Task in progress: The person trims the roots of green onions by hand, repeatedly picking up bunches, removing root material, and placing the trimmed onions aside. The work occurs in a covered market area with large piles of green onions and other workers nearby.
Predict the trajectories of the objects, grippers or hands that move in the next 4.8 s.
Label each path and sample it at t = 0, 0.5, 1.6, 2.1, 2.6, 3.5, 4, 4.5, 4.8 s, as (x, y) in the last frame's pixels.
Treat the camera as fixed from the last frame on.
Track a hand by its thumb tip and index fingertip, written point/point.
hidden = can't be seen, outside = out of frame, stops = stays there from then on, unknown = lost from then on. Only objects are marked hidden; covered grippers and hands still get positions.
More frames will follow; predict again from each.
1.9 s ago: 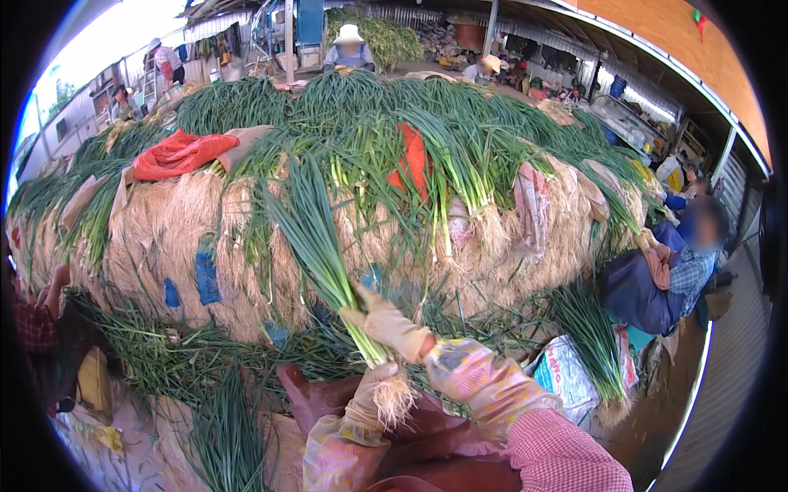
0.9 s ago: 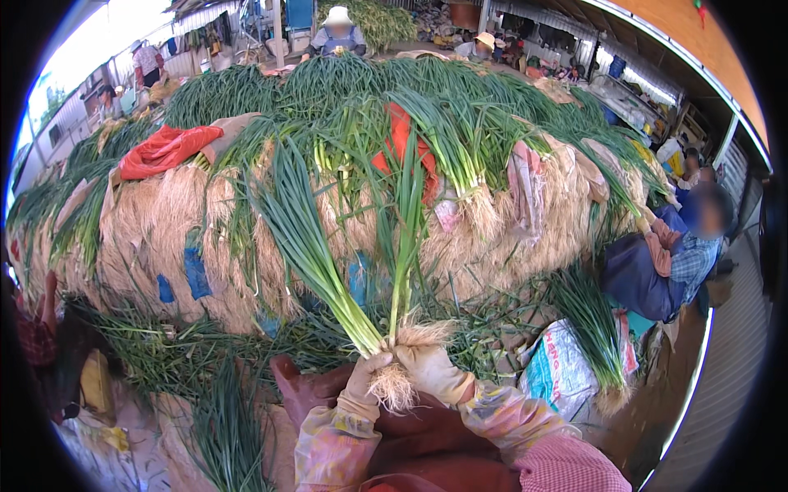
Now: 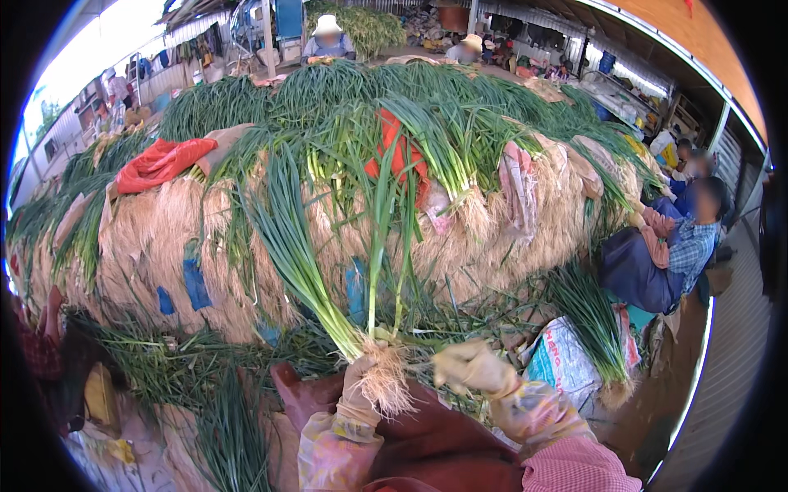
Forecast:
thick bunch of green onions: (332, 299) (333, 296) (335, 308) (340, 310) (336, 304) (315, 311) (342, 314) (327, 311) (315, 313)
left hand: (373, 359)/(385, 344) (375, 363)/(387, 347) (364, 356)/(379, 353) (383, 361)/(391, 354) (370, 359)/(384, 338) (353, 374)/(375, 355) (386, 379)/(409, 361) (351, 371)/(373, 356) (328, 362)/(361, 341)
right hand: (431, 358)/(434, 371) (395, 237)/(404, 230) (434, 330)/(444, 313) (382, 310)/(388, 317) (436, 347)/(441, 336) (394, 297)/(394, 299) (388, 293)/(386, 297) (406, 379)/(407, 387) (429, 359)/(430, 345)

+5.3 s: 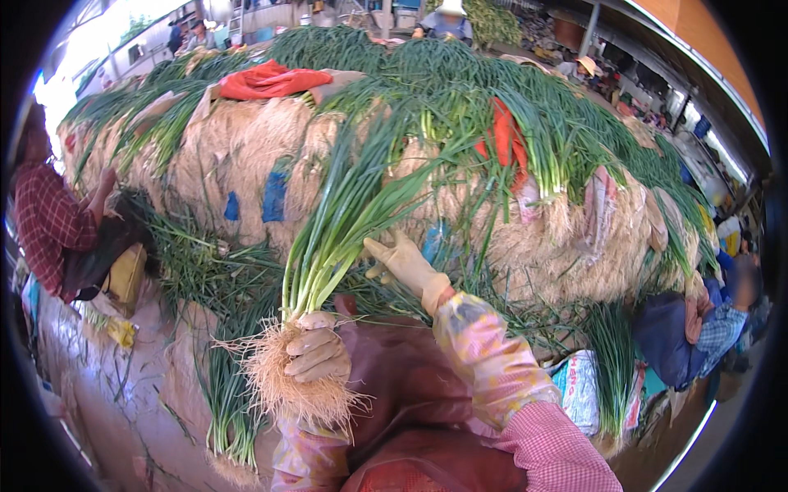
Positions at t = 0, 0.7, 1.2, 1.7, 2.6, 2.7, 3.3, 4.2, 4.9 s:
thick bunch of green onions: (330, 246) (300, 254) (296, 249) (288, 255) (303, 266) (306, 268) (288, 269) (290, 266) (313, 277)
left hand: (284, 331)/(301, 320) (247, 335)/(261, 318) (255, 327)/(262, 318) (240, 328)/(243, 320) (288, 339)/(318, 336) (295, 342)/(329, 339) (262, 339)/(282, 346) (246, 338)/(278, 335) (295, 356)/(318, 351)
right hand: (369, 241)/(367, 238) (351, 256)/(356, 255) (435, 238)/(430, 241) (477, 221)/(463, 220) (359, 262)/(365, 223) (354, 261)/(357, 222) (493, 225)/(496, 216) (419, 266)/(422, 262) (360, 257)/(320, 280)

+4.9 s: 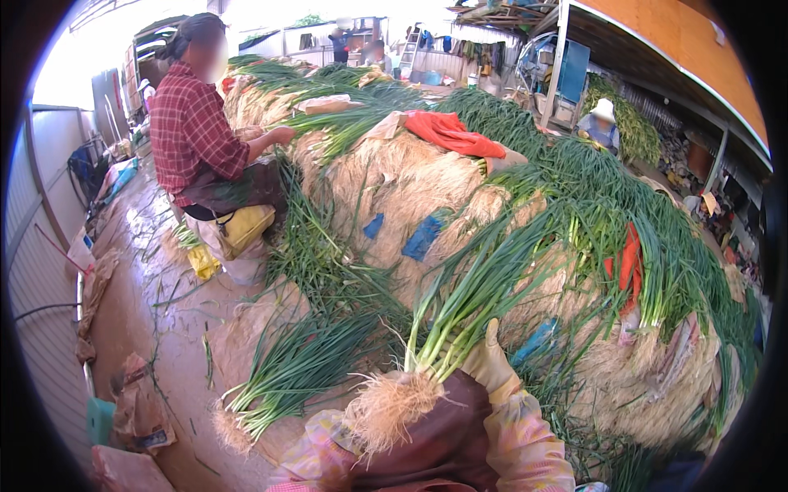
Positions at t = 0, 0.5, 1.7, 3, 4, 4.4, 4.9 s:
thick bunch of green onions: (458, 320) (447, 337) (323, 382) (302, 369) (302, 369) hidden hidden
left hand: (410, 375)/(430, 380) (412, 412)/(433, 406) (326, 445)/(320, 438) (349, 417)/(340, 408) (545, 358)/(544, 337) (537, 370)/(533, 353) (539, 367)/(533, 351)
right hand: (498, 321)/(450, 325) (495, 312)/(457, 317) (459, 322)/(451, 328) (576, 385)/(565, 390) (579, 432)/(573, 432) (583, 397)/(587, 391) (602, 294)/(629, 288)

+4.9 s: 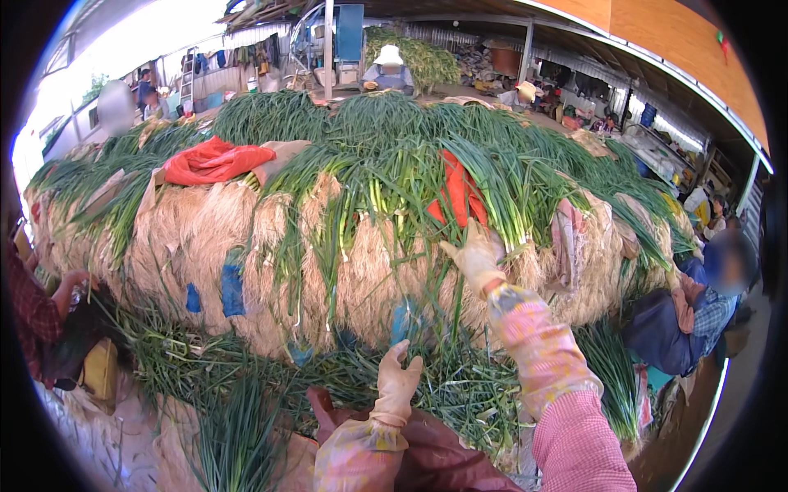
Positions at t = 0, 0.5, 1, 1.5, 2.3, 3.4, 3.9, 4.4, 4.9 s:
slim bunch of green onions: (505, 212) (505, 212) (505, 212) (505, 212) (445, 195) (438, 204) (442, 215) (448, 205) (422, 228)
left hand: (420, 358)/(405, 343) (421, 353)/(406, 339) (409, 353)/(397, 340) (410, 356)/(398, 341) (424, 344)/(412, 334) (418, 347)/(407, 338) (418, 346)/(408, 336) (417, 340)/(408, 332) (410, 346)/(403, 338)
right hand: (446, 245)/(476, 221) (417, 231)/(454, 214) (407, 380)/(408, 380) (497, 281)/(508, 262) (455, 258)/(452, 245) (476, 250)/(479, 247) (477, 271)/(486, 236) (509, 225)/(514, 223) (484, 237)/(482, 227)

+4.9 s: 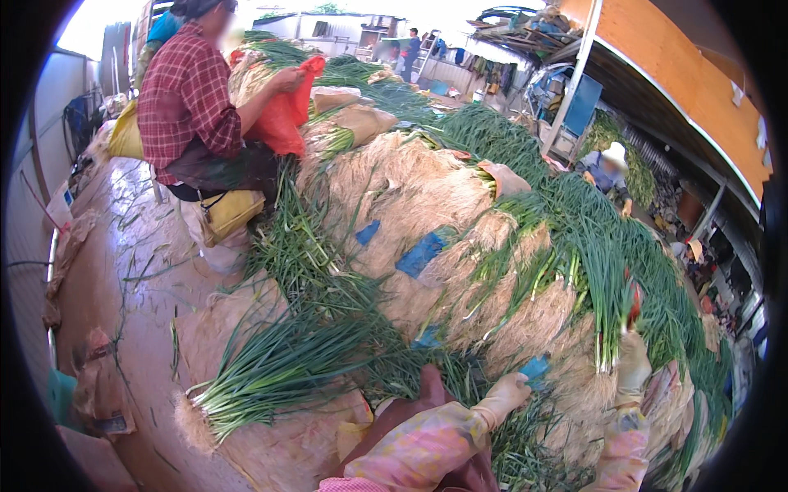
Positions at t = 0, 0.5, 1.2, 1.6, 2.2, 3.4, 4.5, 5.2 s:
slim bunch of green onions: (609, 310) (599, 353) (584, 372) (580, 376) (592, 373) (570, 381) (579, 379) (579, 374)
left hand: (529, 387)/(525, 379) (534, 395)/(535, 401) (534, 409)/(545, 420) (537, 424)/(543, 419) (528, 424)/(534, 415) (527, 410)/(525, 427) (526, 414)/(529, 423) (527, 406)/(526, 416)
right hand: (625, 343)/(628, 336) (548, 412)/(548, 411) (524, 444)/(536, 434) (519, 442)/(524, 436) (569, 389)/(561, 395) (520, 412)/(513, 409) (559, 407)/(545, 401) (479, 458)/(483, 459)

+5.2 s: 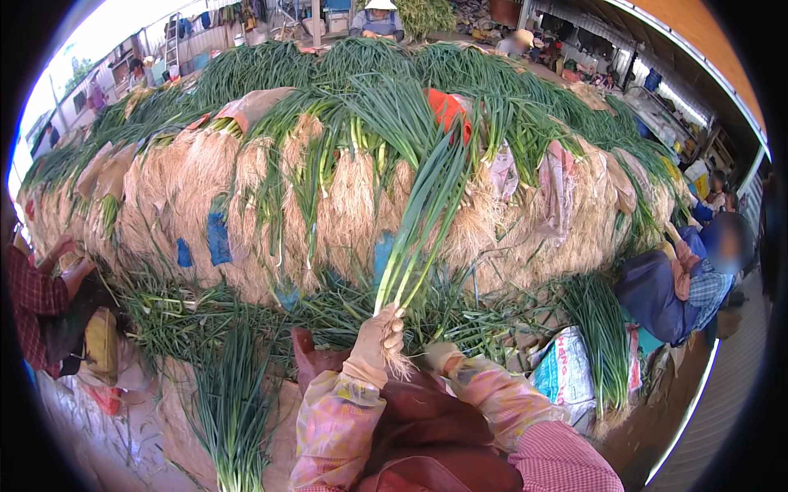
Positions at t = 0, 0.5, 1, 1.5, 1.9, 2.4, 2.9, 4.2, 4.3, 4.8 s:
slim bunch of green onions: (415, 240) (425, 241) (426, 240) (387, 230) (339, 235) (329, 244) (341, 245) (340, 250) stops
small bunch of green onions: (396, 127) (396, 127) (396, 127) (396, 127) (413, 152) (396, 205) (390, 235) (387, 238) (374, 241) (381, 245)
left hand: (390, 307)/(398, 316) (402, 325)/(391, 317) (410, 327)/(401, 321) (420, 337)/(428, 328) (397, 306)/(406, 303) (375, 299)/(384, 295) (385, 303)/(392, 306) (392, 318)/(391, 313) (381, 318)/(381, 313) (388, 317)/(391, 316)
right hand: (422, 361)/(428, 357) (430, 293)/(428, 299) (432, 279)/(424, 290) (386, 207)/(388, 195) (452, 224)/(467, 217) (403, 290)/(411, 289) (397, 260)/(401, 266) (385, 324)/(404, 323) (419, 334)/(432, 335) (413, 302)/(413, 295)

